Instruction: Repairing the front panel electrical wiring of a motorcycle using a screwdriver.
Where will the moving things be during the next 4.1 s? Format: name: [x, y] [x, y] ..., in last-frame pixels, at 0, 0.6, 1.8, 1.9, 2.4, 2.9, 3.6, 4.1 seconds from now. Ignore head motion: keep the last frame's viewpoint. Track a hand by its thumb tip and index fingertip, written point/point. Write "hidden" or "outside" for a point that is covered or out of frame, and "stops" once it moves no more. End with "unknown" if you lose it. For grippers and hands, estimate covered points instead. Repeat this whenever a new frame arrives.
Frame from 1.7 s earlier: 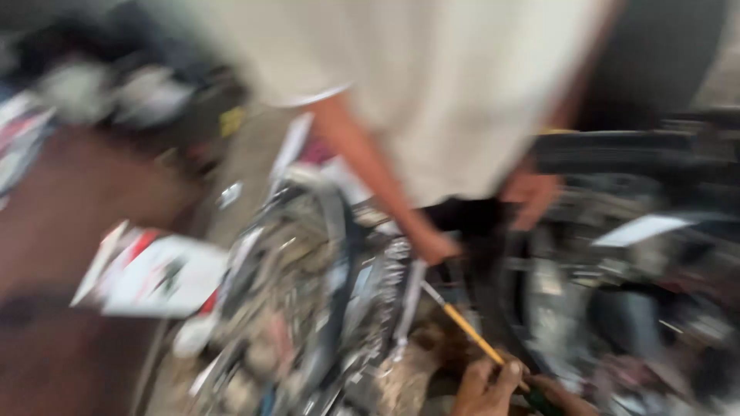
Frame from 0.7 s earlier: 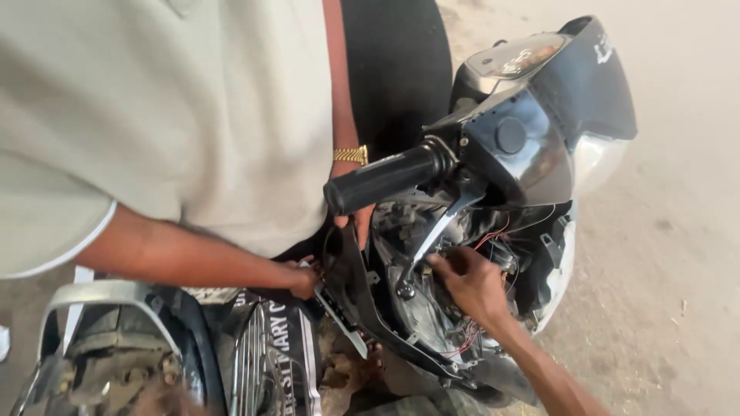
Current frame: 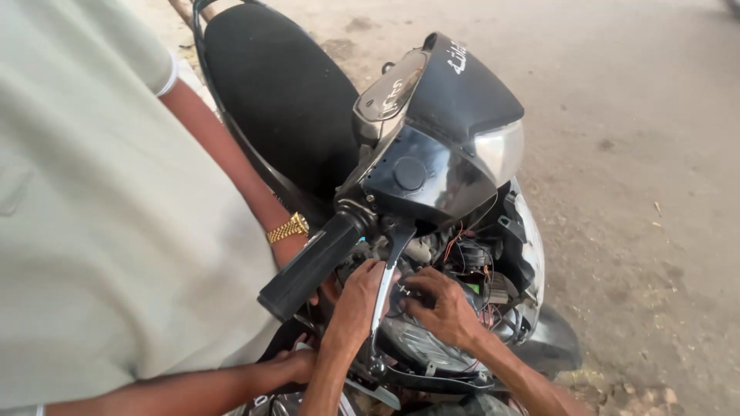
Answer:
left hand: [391, 279]/[396, 269] [397, 275]/[389, 277] [391, 287]/[394, 288] [396, 291]/[396, 291] [389, 289]/[392, 293] [379, 284]/[385, 288] [370, 280]/[374, 290] [369, 263]/[364, 277]
right hand: [405, 304]/[406, 284] [403, 304]/[398, 287] [400, 304]/[398, 288] [402, 303]/[399, 285] [399, 304]/[404, 286] [392, 298]/[392, 276] [385, 295]/[385, 277] [377, 285]/[376, 272]

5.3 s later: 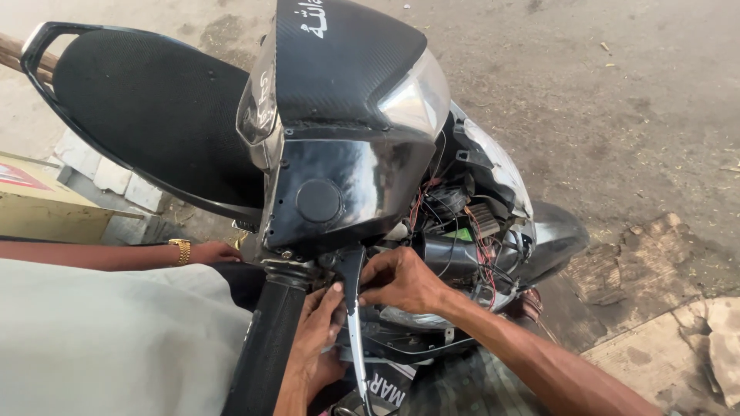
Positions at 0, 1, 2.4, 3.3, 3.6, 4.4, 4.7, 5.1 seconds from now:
left hand: [343, 288]/[352, 306] [325, 289]/[325, 312] [344, 293]/[347, 293] [332, 253]/[337, 250] [332, 248]/[341, 249] [335, 249]/[342, 250] [331, 255]/[340, 247] [336, 247]/[345, 246]
right hand: [362, 302]/[361, 288] [364, 303]/[359, 287] [360, 275]/[360, 276] [353, 269]/[357, 265] [351, 270]/[355, 264] [345, 266]/[356, 269] stops

